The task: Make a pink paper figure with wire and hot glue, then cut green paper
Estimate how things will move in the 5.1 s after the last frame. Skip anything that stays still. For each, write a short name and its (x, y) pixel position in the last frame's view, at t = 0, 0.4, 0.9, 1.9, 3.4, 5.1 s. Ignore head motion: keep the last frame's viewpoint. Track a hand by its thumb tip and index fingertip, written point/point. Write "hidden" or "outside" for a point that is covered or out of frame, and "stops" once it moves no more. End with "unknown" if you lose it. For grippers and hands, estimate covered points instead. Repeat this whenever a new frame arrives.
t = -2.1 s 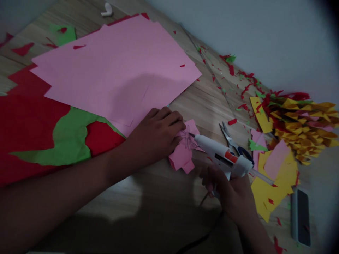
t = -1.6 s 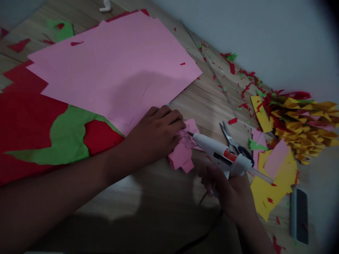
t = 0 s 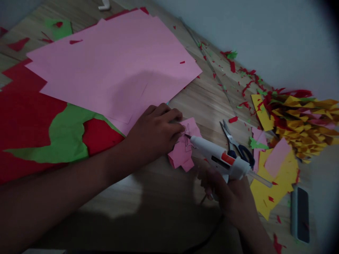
white hot glue gun: (221, 159) (223, 160) (227, 162) (226, 162) (232, 158) hidden
right hand: (206, 165)/(209, 184) (208, 166)/(208, 184) (209, 168)/(211, 191) (211, 167)/(213, 190) (213, 163)/(209, 177) (117, 243)/(94, 238)

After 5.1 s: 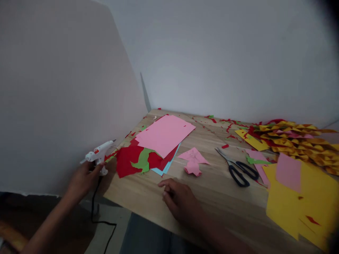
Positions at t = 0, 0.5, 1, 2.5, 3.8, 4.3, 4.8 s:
white hot glue gun: (100, 153) (110, 156) stops
left hand: (111, 162)/(104, 171) (118, 166)/(112, 167) unknown
right hand: (166, 196)/(158, 189) (182, 193)/(174, 191) (211, 151)/(209, 150) (200, 157)/(199, 151) (199, 157)/(199, 150) (199, 156)/(198, 149) (201, 158)/(198, 149)

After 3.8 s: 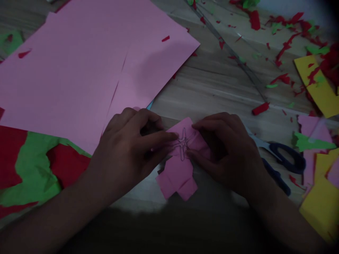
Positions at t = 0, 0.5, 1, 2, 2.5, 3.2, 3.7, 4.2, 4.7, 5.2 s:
right hand: (191, 149)/(192, 132) (191, 149)/(192, 134) (194, 150)/(191, 130) (193, 149)/(192, 128) (193, 150)/(191, 129) (192, 149)/(190, 132) (205, 142)/(202, 128) (265, 164)/(254, 150) (316, 159)/(330, 148) (259, 139)/(267, 124)

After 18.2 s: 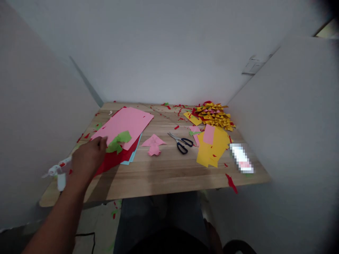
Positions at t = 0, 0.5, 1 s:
left hand: (107, 141)/(106, 147) (93, 176)/(94, 170) (82, 148)/(94, 140)

